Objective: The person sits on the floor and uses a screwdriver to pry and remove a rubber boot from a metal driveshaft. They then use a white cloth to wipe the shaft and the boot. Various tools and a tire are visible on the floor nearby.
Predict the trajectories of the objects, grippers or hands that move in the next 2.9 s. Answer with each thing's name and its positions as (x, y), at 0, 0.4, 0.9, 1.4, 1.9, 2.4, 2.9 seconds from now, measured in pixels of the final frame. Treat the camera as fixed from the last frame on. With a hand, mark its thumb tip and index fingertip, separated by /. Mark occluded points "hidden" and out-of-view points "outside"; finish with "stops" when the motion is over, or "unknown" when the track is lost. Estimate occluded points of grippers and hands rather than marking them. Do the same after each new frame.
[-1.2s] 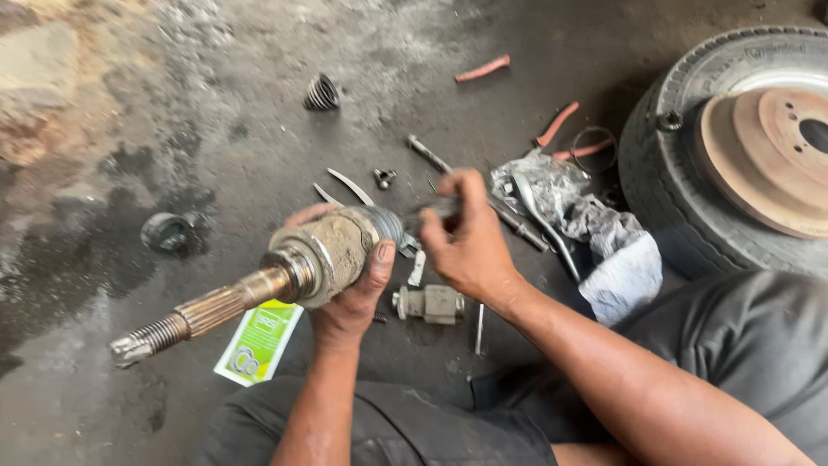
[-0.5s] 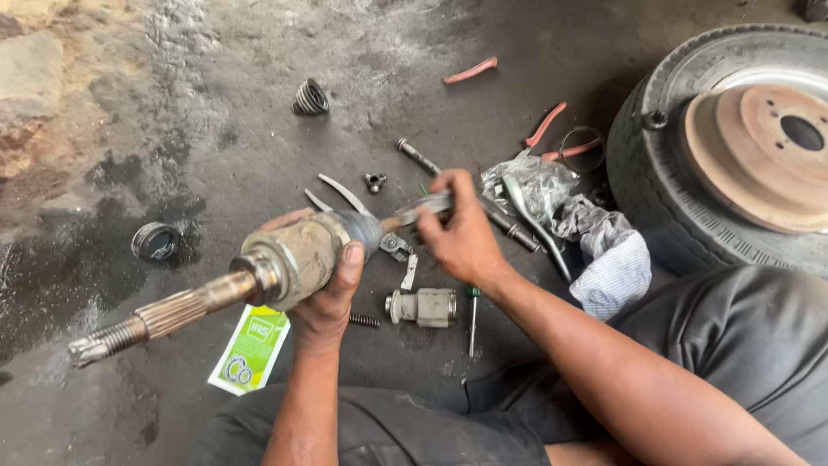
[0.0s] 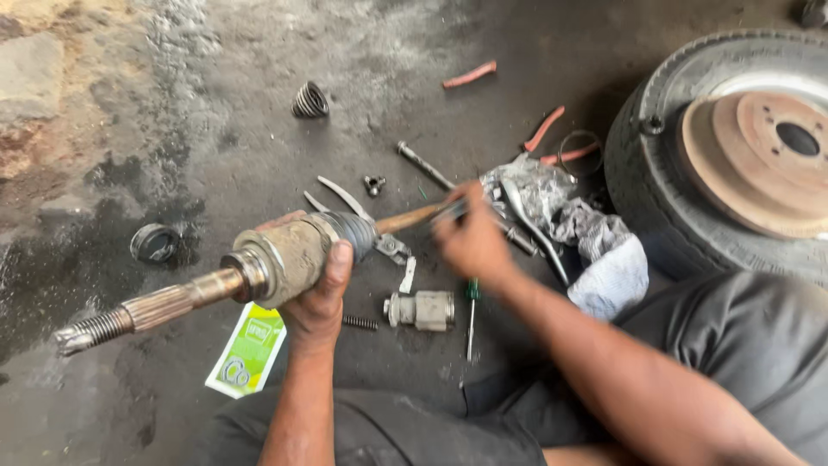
metal driveshaft with rubber boot: (295, 255) (292, 244) (256, 254) (307, 255) (243, 268) (256, 263) (272, 254)
white cloth: (607, 265) (607, 265) (607, 265) (446, 244) (496, 212) (424, 222) (548, 210)
flat metal strip: (450, 212) (449, 240) (446, 281) stops
left hand: (345, 249)/(286, 216) (346, 240)/(287, 203) (279, 252)/(258, 204) (325, 258)/(325, 207) (216, 266)/(264, 220) (236, 261)/(283, 215) (254, 244)/(293, 213)
right hand: (435, 222)/(447, 204) (434, 247)/(423, 235) (596, 279)/(595, 230) (496, 287)/(477, 225) (521, 234)/(529, 223) (450, 294)/(432, 233) (582, 238)/(585, 209)

